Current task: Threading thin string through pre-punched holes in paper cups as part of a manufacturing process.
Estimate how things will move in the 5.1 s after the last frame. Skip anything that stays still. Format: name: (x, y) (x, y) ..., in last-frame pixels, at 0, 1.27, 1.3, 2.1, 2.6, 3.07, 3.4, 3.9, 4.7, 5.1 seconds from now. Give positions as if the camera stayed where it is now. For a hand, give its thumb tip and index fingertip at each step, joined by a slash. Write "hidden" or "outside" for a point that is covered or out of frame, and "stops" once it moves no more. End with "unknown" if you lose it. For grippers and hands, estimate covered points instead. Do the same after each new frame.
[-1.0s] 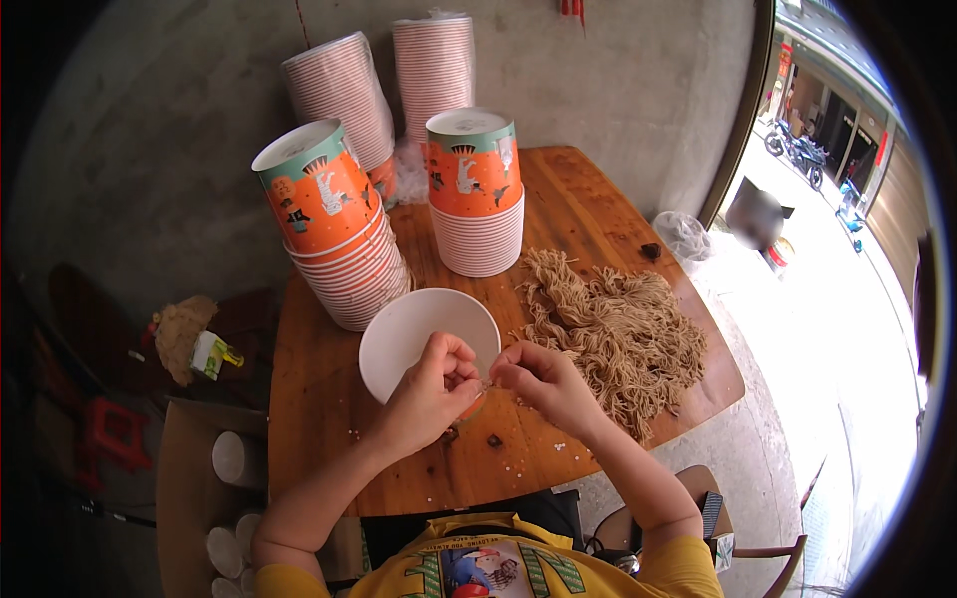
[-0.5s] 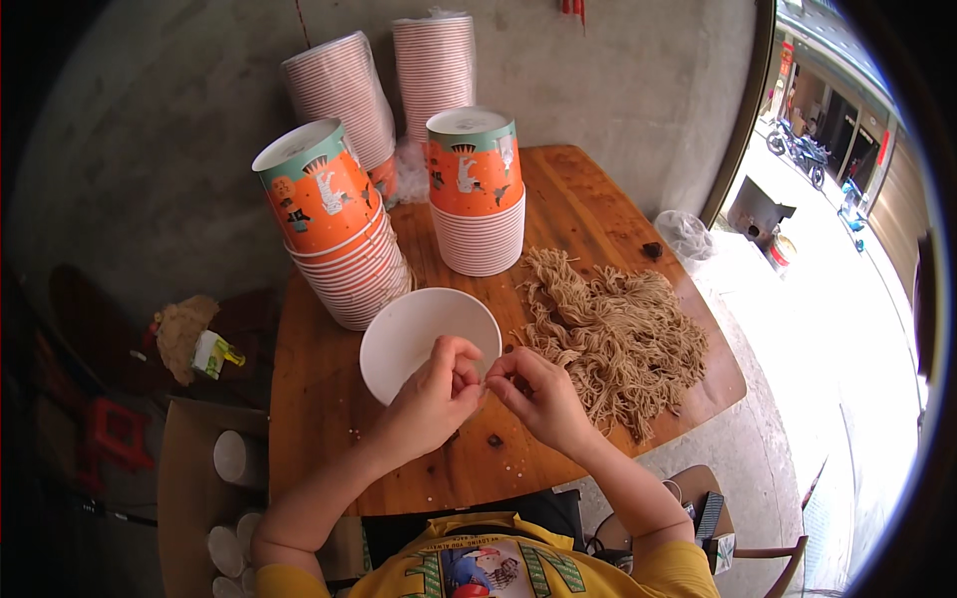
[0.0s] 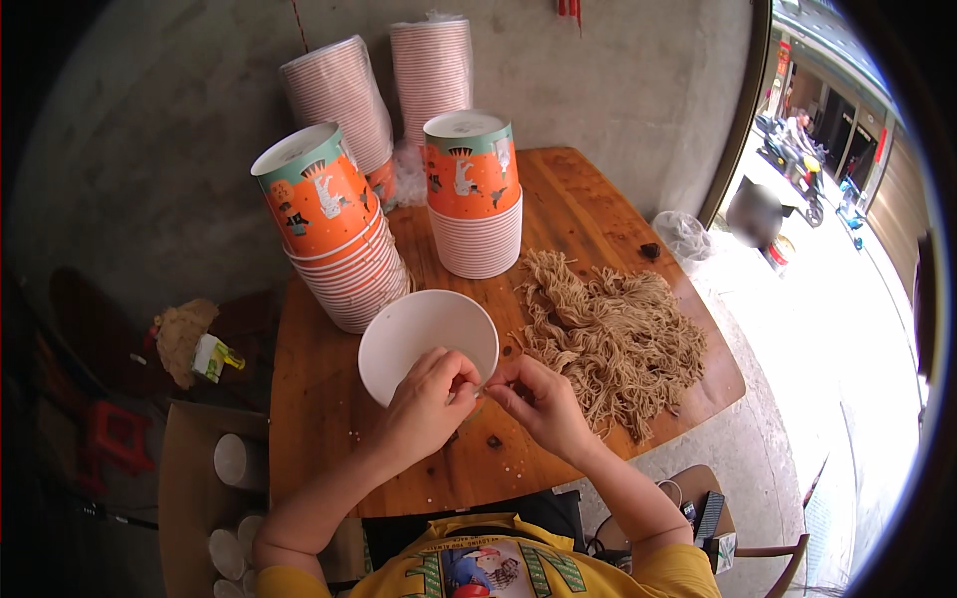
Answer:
left hand: (468, 386)/(467, 379) (474, 397)/(469, 393) (475, 397)/(469, 393) (478, 392)/(473, 388) (480, 393)/(476, 389) (481, 396)/(480, 387) (477, 395)/(477, 384) (472, 387)/(471, 381) (463, 394)/(460, 383) (464, 430)/(447, 423)
right hand: (496, 390)/(498, 384) (488, 405)/(492, 401) (487, 405)/(491, 402) (489, 406)/(501, 395) (484, 404)/(494, 391) (489, 404)/(493, 394) (499, 390)/(499, 389) (506, 384)/(504, 385) (491, 413)/(495, 402) (478, 383)/(488, 371)

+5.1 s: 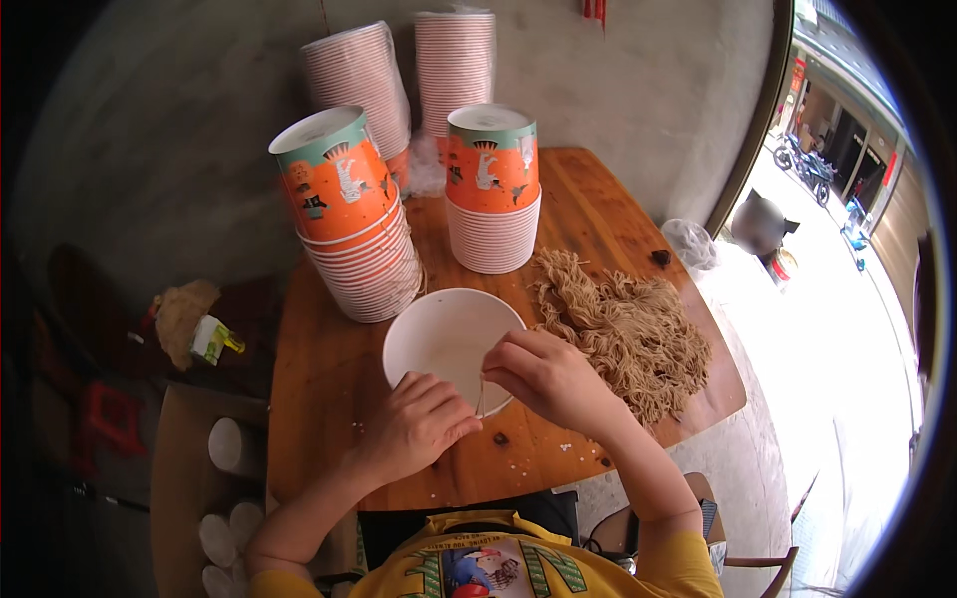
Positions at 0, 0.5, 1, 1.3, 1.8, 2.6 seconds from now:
paper cup with white interior: (455, 354) (463, 358) (462, 355) (461, 356) (430, 372) (426, 347)
thin tan string: (481, 393) (449, 386) (454, 375) (453, 374) (475, 333) (449, 351)
left hand: (475, 426)/(459, 419) (441, 393)/(432, 392) (435, 422)/(438, 407) (428, 425)/(430, 417) (370, 369)/(366, 370) (465, 405)/(470, 375)
right hand: (493, 379)/(504, 368) (456, 372)/(467, 368) (472, 352)/(486, 348) (471, 348)/(484, 341) (612, 312)/(601, 298) (523, 372)/(522, 366)

